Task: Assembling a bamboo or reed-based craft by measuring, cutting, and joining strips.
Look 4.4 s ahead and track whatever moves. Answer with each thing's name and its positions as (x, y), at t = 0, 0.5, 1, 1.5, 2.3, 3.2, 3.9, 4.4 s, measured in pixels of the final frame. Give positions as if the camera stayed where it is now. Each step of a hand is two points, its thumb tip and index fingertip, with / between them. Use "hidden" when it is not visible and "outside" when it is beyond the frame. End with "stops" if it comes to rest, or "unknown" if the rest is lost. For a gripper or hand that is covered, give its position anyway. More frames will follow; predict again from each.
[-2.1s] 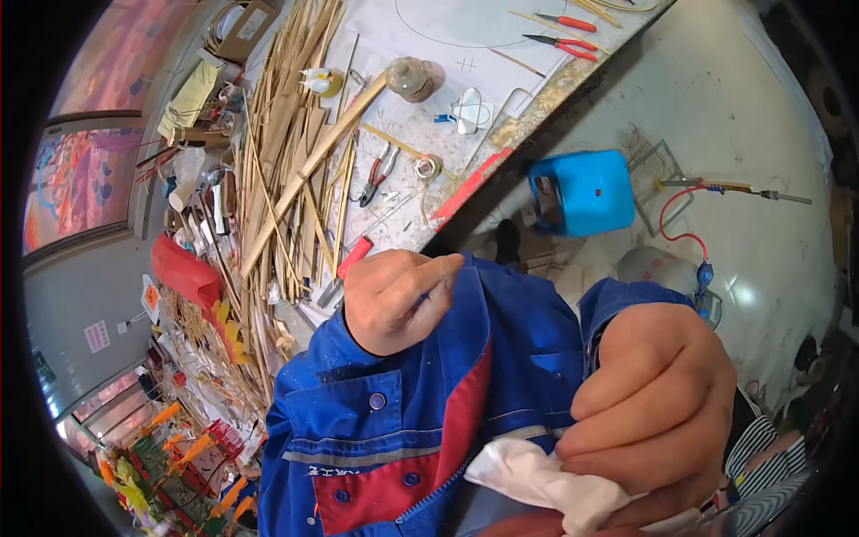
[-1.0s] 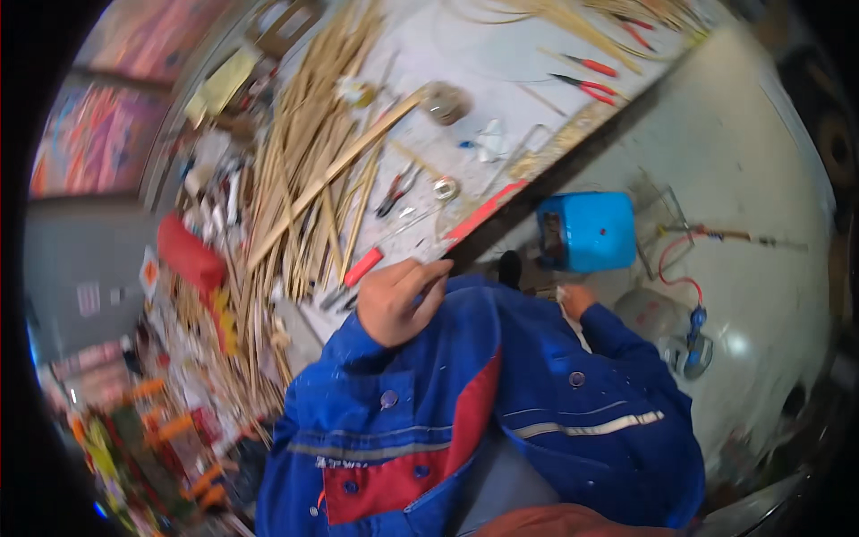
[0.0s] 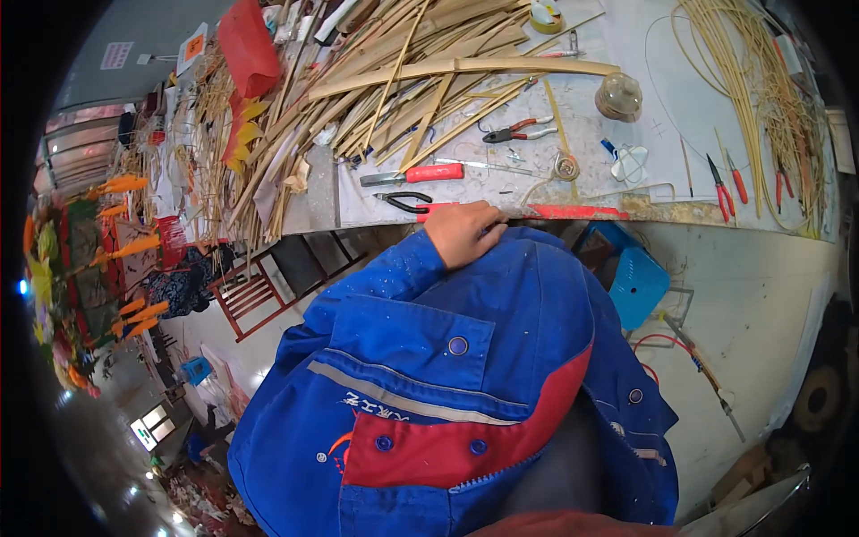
wooden pencil: (687, 172) (687, 172) (687, 172) (687, 172) (687, 172) (685, 159) (695, 169) (711, 190)
long thin metal blade: hidden hidden hidden (668, 248) (703, 166) (694, 145) stops
left hand: (500, 230)/(500, 221) (498, 189)/(499, 177) (505, 180)/(509, 170) (483, 132)/(489, 124) (668, 241)/(671, 232) (620, 265)/(617, 256) (624, 231)/(622, 221) (650, 207)/(654, 198)
right hand: (567, 303)/(570, 296) (599, 315)/(603, 309) (686, 292)/(686, 291) (687, 264)/(683, 265) (718, 216)/(712, 225) (684, 193)/(690, 188) (694, 184)/(696, 184) (704, 183)/(702, 179)

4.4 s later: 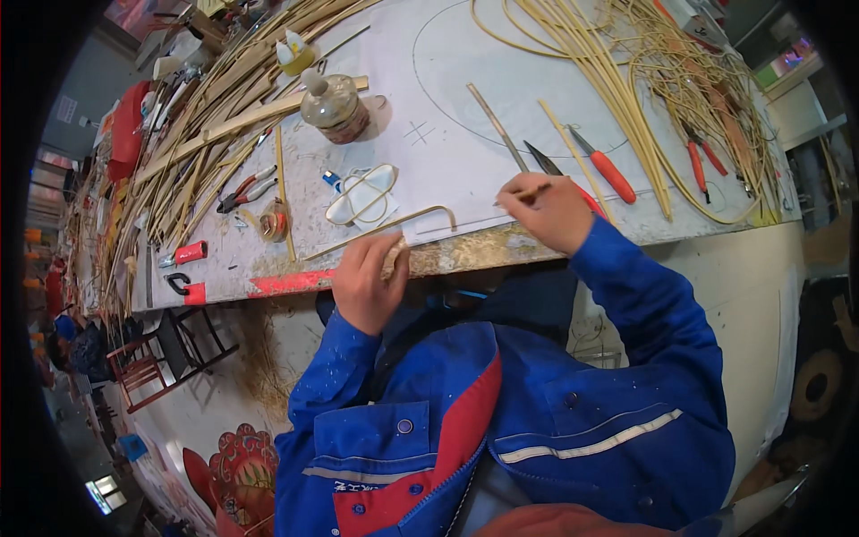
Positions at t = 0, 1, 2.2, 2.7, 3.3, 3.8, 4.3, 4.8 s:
wooden pencil: (529, 193) (572, 161) (518, 251) (429, 252) stops
bamboo strip with hooked end: (389, 226) (420, 263) (387, 268) stops
straight flat bamboo strip: (574, 154) (547, 141) (389, 236) (400, 241) stops
left hand: (405, 257)/(400, 239) (416, 271)/(415, 252) (372, 241)/(382, 232) (383, 248)/(392, 241) stops
right hand: (514, 187)/(512, 183) (578, 173)/(580, 164) (463, 239)/(457, 214) (424, 241)/(408, 228) (426, 247)/(410, 232) (424, 248)/(410, 232) (424, 251)/(410, 234) (424, 247)/(414, 226)

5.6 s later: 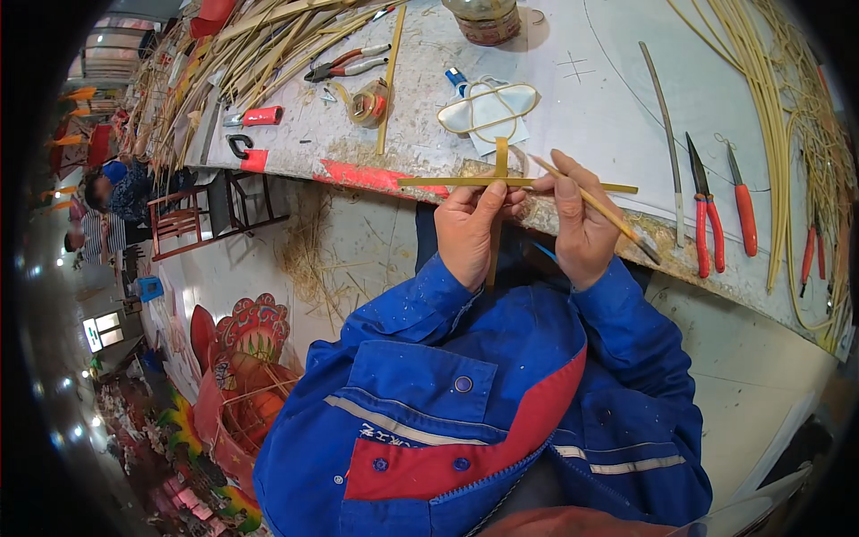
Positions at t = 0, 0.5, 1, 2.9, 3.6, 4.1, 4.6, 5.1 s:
wooden pencil: (593, 204) (585, 204) (579, 210) (578, 209) (593, 218) (552, 225) stops
straight flat bamboo strip: (518, 183) (519, 182) (518, 182) (518, 184) (519, 182) (517, 200) (514, 206) (515, 196)
left hand: (496, 183)/(505, 175) (497, 182)/(506, 173) (496, 184)/(504, 175) (495, 185)/(505, 176) (496, 182)/(503, 173) (499, 203)/(505, 182) (494, 210)/(496, 187) (493, 200)/(497, 183)
right hand: (563, 182)/(554, 156) (549, 183)/(540, 163) (540, 190)/(537, 184) (535, 189)/(535, 187) (541, 184)/(540, 173) (536, 211)/(528, 194) (530, 215)/(522, 197) (538, 209)/(528, 189)

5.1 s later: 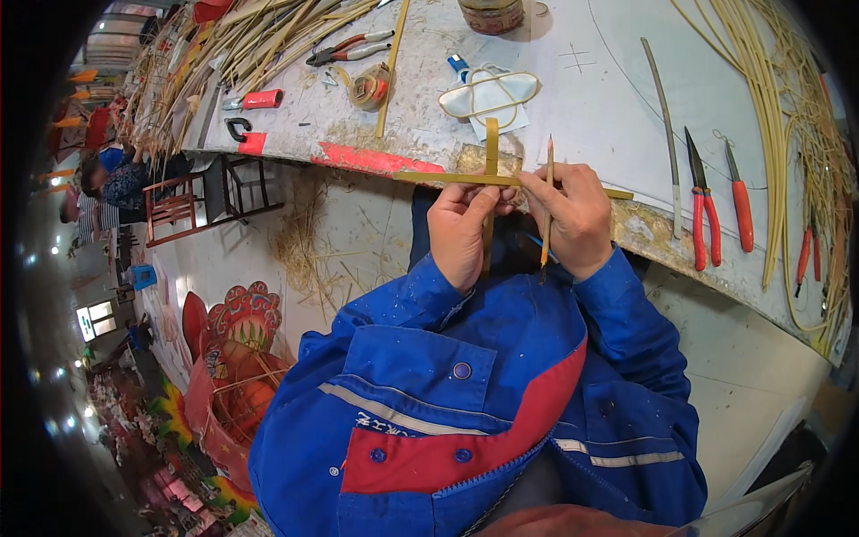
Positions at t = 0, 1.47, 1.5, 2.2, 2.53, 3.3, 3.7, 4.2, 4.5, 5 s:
wooden pencil: (548, 208) (564, 208) (572, 209) (563, 194) (564, 193) (563, 199) (588, 203) (551, 212) (622, 214) (593, 240)
bamboo strip with hooked end: (490, 188) (490, 187) (490, 187) (491, 186) (490, 187) (490, 188) (490, 187) (493, 176) (491, 181) (503, 205)
straight flat bamboo strip: (513, 181) (515, 178) (515, 177) (515, 176) (515, 178) (515, 178) (516, 176) (515, 182) (564, 130) (612, 167)
left hand: (491, 185)/(495, 169) (487, 177)/(494, 168) (487, 176)/(494, 167) (487, 176)/(493, 169) (487, 176)/(495, 168) (485, 177)/(494, 169) (487, 176)/(495, 171) (489, 183)/(496, 175) (490, 201)/(487, 183) (494, 226)/(496, 206)
right hand: (536, 195)/(526, 174) (538, 188)/(532, 169) (537, 185)/(528, 167) (521, 180)/(519, 173) (522, 178)/(519, 175) (523, 182)/(518, 175) (552, 179)/(548, 169) (542, 197)/(536, 172) (612, 185)/(622, 163) (553, 235)/(561, 203)

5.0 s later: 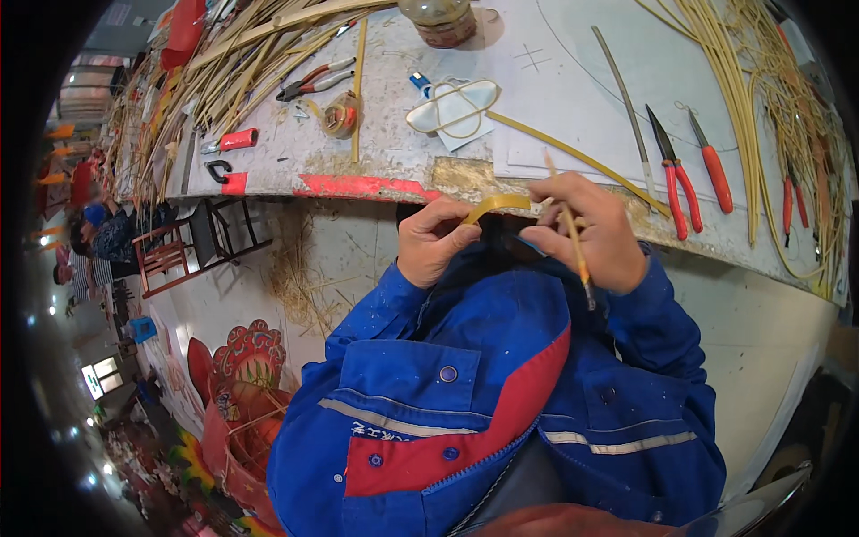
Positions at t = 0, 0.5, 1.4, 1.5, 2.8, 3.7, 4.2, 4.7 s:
wooden pencil: (570, 228) (550, 253) (544, 240) (543, 238) hidden (591, 213) (572, 208) (571, 206)
bamboo strip with hooked end: (481, 209) (504, 238) (494, 221) (494, 219) hidden (493, 218) stops
straight flat bamboo strip: (581, 156) (581, 156) (521, 217) (521, 215) hidden (520, 211) stops
left hand: (476, 230)/(475, 212) (503, 249)/(504, 242) (493, 220)/(497, 209) (493, 220)/(498, 209) unknown
right hand: (532, 229)/(535, 198) (528, 240)/(520, 216) stops

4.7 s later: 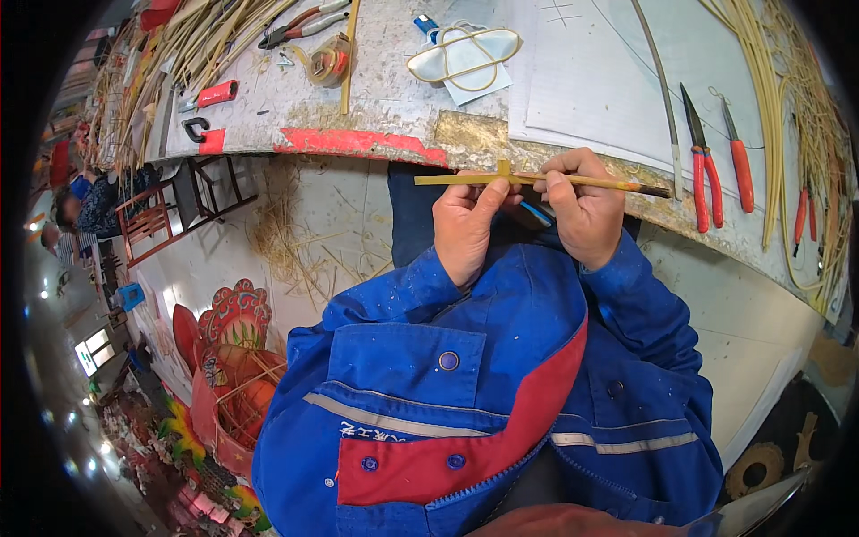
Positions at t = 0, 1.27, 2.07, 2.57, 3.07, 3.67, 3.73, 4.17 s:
wooden pencil: (592, 181) (580, 183) (590, 182) (585, 180) (612, 189) (594, 197) (557, 197) (569, 177)
bamboo strip with hooked end: (502, 183) (499, 185) (500, 184) (500, 183) (499, 182) (496, 196) (502, 200) (510, 151)
straight flat bamboo strip: (537, 181) (533, 182) (535, 182) (535, 181) (535, 180) (627, 105) stops
left hand: (499, 180)/(504, 173) (498, 182)/(503, 172) (497, 182)/(502, 172) (498, 181)/(502, 171) (497, 181)/(502, 171) (485, 201)/(490, 182) (488, 203)/(492, 185) (511, 177)/(506, 143)
right hand: (549, 173)/(545, 174) (537, 176)/(531, 174) (548, 174)/(545, 172) (542, 173)/(540, 171) (554, 169)/(550, 163) (584, 162)/(584, 133) (552, 186)/(540, 159) (551, 159)/(551, 138)

